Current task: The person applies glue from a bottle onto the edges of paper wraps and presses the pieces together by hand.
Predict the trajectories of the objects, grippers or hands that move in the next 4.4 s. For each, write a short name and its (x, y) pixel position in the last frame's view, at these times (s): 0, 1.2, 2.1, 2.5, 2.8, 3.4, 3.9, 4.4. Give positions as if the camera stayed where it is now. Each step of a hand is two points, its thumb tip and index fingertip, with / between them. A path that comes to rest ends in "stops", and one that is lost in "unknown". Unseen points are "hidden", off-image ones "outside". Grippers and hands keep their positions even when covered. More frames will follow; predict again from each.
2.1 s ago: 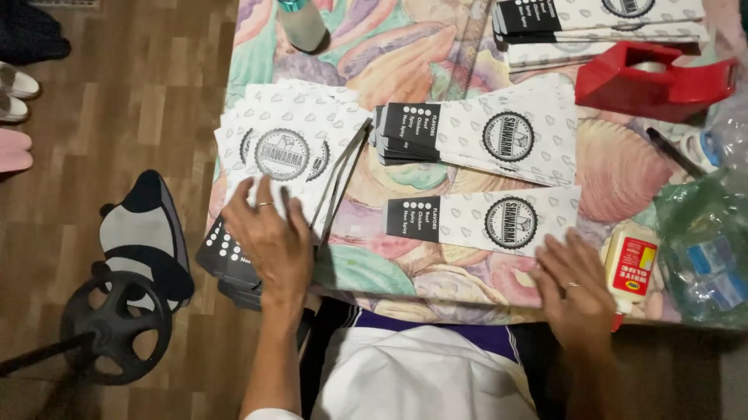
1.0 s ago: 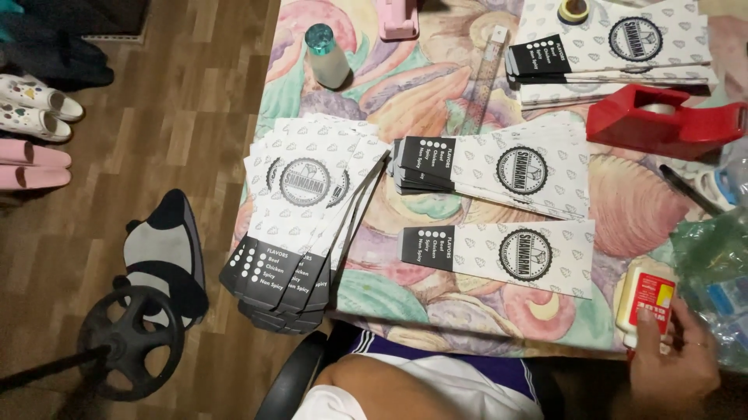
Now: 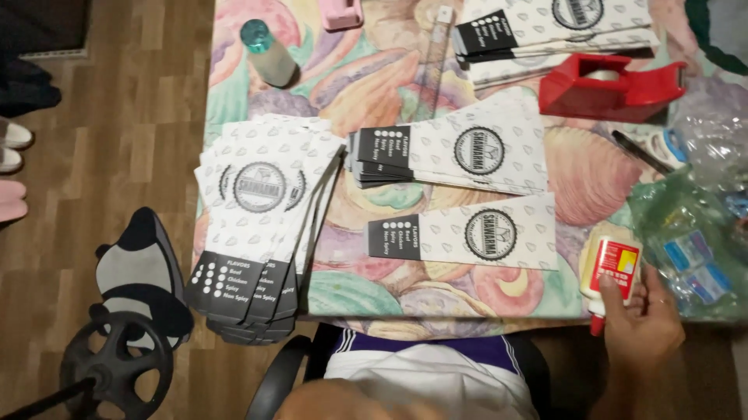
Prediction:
white glue bottle with red cap: (611, 268) (568, 283) (495, 269) (425, 255) (513, 238) (599, 257) stops
printed shawarma paper wrap: (465, 236) (479, 237) (471, 230) (477, 221) (473, 220) (463, 237) stops
right hand: (609, 280)/(649, 269) (560, 288)/(589, 283) (487, 278)/(514, 272) (421, 265)/(444, 255) (523, 241)/(538, 228) (516, 263)/(517, 260) (504, 261)/(505, 261) (459, 302)/(489, 247)

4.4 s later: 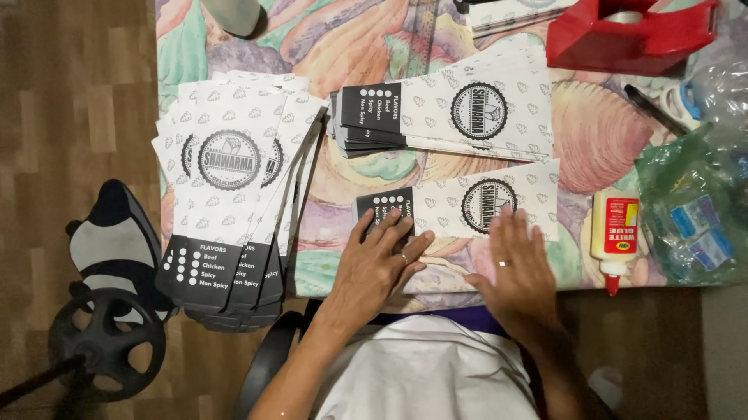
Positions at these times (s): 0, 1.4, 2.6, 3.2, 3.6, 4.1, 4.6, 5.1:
white glue bottle with red cap: (616, 232) (616, 232) (612, 238) (562, 248) (625, 247) (591, 243) (438, 239) (600, 213)
printed shawarma paper wrap: (463, 207) (466, 245) (237, 204) stops
printed shawarma paper wrap: (451, 111) (451, 111) (462, 212) (473, 210) (472, 208) (475, 203) (474, 191) (461, 209)
left hand: (425, 260)/(431, 236) (471, 300)/(457, 234) (440, 250)/(436, 232) (426, 213)/(420, 227) (429, 206)/(420, 214) (428, 203)/(416, 210) (426, 188)/(421, 198) (433, 240)/(426, 238)
right hand: (459, 279)/(492, 222) (537, 153)/(551, 126) (589, 240)/(638, 222) (554, 253)/(583, 245) (617, 243)/(653, 242) (583, 244)/(613, 238) (433, 251)/(458, 236) (608, 204)/(641, 199)

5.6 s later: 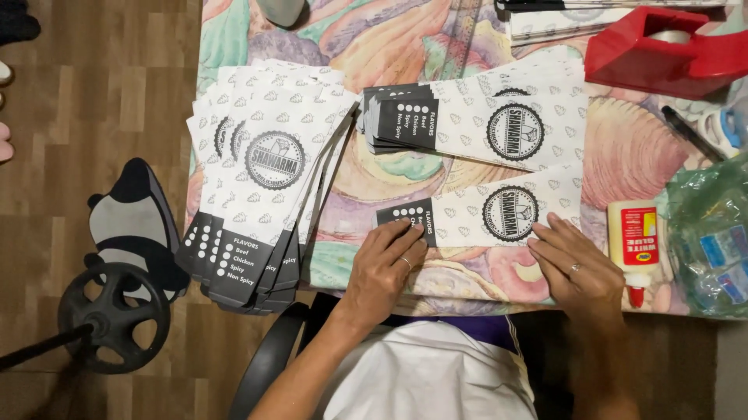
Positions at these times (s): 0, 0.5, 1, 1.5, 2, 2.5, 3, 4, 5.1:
white glue bottle with red cap: (635, 243) (635, 243) (635, 243) (635, 243) (635, 243) (635, 243) (635, 243) (635, 243) (649, 276)
printed shawarma paper wrap: (484, 216) (484, 214) (484, 215) (483, 234) (485, 231) (482, 232) (480, 233) (265, 184) (267, 184)
printed shawarma paper wrap: (486, 128) (486, 128) (486, 128) (486, 128) (486, 128) (486, 128) (486, 128) (493, 158) (489, 213)
left hand: (426, 250)/(424, 243) (426, 245)/(424, 240) (434, 257)/(442, 242) (431, 267)/(440, 254) (472, 251)/(455, 248) (410, 236)/(401, 209) (463, 275)/(464, 226) (248, 218)/(192, 197) (445, 238)/(451, 222)
right hand: (534, 247)/(532, 241) (538, 239)/(535, 236) (469, 285)/(481, 244) (450, 265)/(461, 232) (495, 253)/(550, 199) (490, 261)/(555, 198) (462, 277)/(518, 202) (532, 191)/(520, 174) (640, 281)/(670, 272)

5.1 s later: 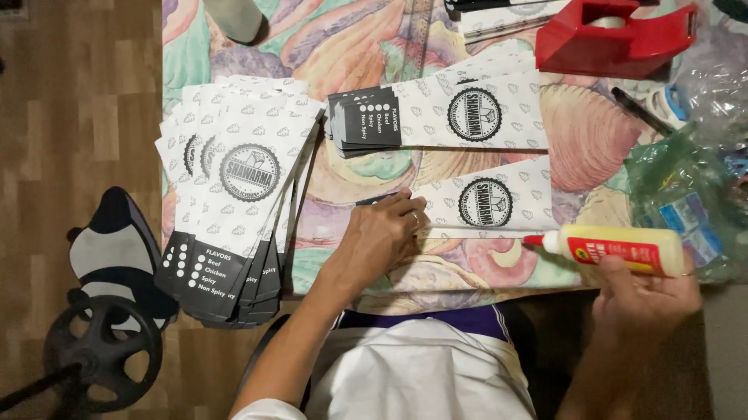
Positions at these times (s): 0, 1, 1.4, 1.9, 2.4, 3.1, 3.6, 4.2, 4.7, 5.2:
white glue bottle with red cap: (614, 250) (614, 244) (492, 240) (413, 226) (594, 229) stops
left hand: (420, 233)/(424, 217) (413, 199)/(406, 203) (411, 193)/(404, 195) (410, 191)/(405, 193) (419, 233)/(418, 229) (407, 241)/(408, 234) (410, 246)/(410, 234) (411, 252)/(413, 235) (412, 250)/(413, 236) (466, 202)/(456, 180)
right hand: (607, 255)/(633, 244) (604, 249)/(634, 242) (486, 250)/(513, 241) (412, 239)/(433, 223) (594, 222)/(628, 204) (518, 235)/(510, 233) (517, 236)/(511, 233) (497, 270)/(520, 216) (465, 209)/(476, 171) (481, 206)/(529, 157)

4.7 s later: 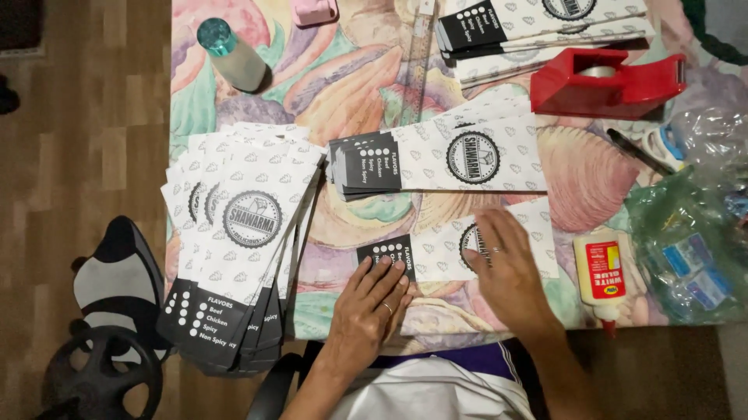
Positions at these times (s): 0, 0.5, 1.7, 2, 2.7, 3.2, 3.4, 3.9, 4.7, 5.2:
white glue bottle with red cap: (601, 275) (601, 275) (601, 275) (601, 275) (595, 276) (631, 295) (550, 282) (634, 284) (457, 276) (531, 263)
printed shawarma paper wrap: (456, 251) (464, 247) (449, 317) (290, 237) (236, 237) stops
printed shawarma paper wrap: (446, 159) (446, 159) (446, 159) (446, 161) (455, 244) (460, 245) (462, 246) (464, 245) (471, 235) (458, 244)
left hand: (411, 294)/(412, 280) (464, 244)/(454, 222) (420, 364)/(427, 305) (268, 283)/(237, 249) (427, 278)/(429, 255) (415, 261)/(416, 256) (417, 248)/(408, 252) (415, 246)/(407, 251) (411, 228)/(403, 237) (420, 245)/(412, 251)
right hand: (464, 250)/(474, 212) (481, 247)/(526, 198) (529, 205)/(528, 181) (498, 192)/(478, 174) (590, 278)/(626, 252) (622, 297)/(649, 292) (542, 286)/(566, 276) (623, 279)/(660, 276) (450, 286)/(476, 272) (531, 267)/(558, 251)

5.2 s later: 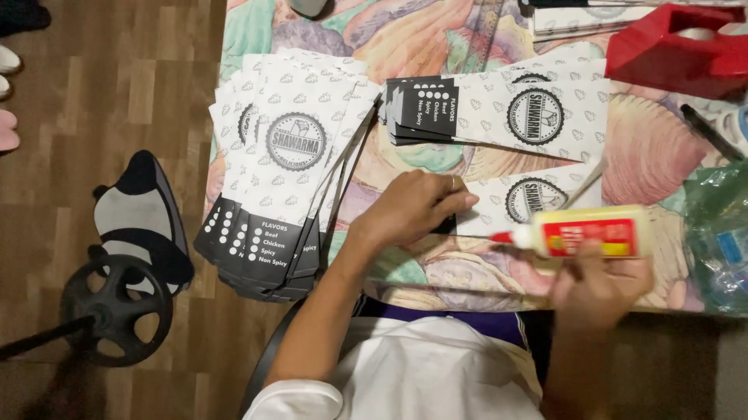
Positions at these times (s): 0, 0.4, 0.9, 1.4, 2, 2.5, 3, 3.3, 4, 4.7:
white glue bottle with red cap: (581, 234) (654, 227) (656, 243) (656, 243) (656, 243) (651, 244) (712, 275) (608, 269) (687, 278) (510, 256)
printed shawarma paper wrap: (508, 207) (504, 204) (502, 206) (481, 248) (275, 177) (285, 177) stops
printed shawarma paper wrap: (506, 114) (506, 114) (506, 114) (506, 114) (511, 147) (500, 221) (500, 221) (504, 221) (510, 222) (513, 217)
left hand: (474, 200)/(460, 208) (471, 265)/(480, 223) (446, 276)/(407, 209) (469, 301)/(479, 235) (260, 204)/(238, 190) (476, 250)/(476, 225) (446, 241)/(467, 230) (464, 220)/(451, 231) (464, 214)/(449, 228) (462, 203)/(455, 213)
right hand: (578, 240)/(609, 227) (610, 241)/(647, 217) (535, 260)/(598, 222) (578, 236)/(596, 210) (525, 194)/(520, 185) (631, 256)/(682, 236) (691, 280)/(721, 263) (597, 270)/(627, 269) (676, 269)/(714, 272) (498, 265)/(527, 256)

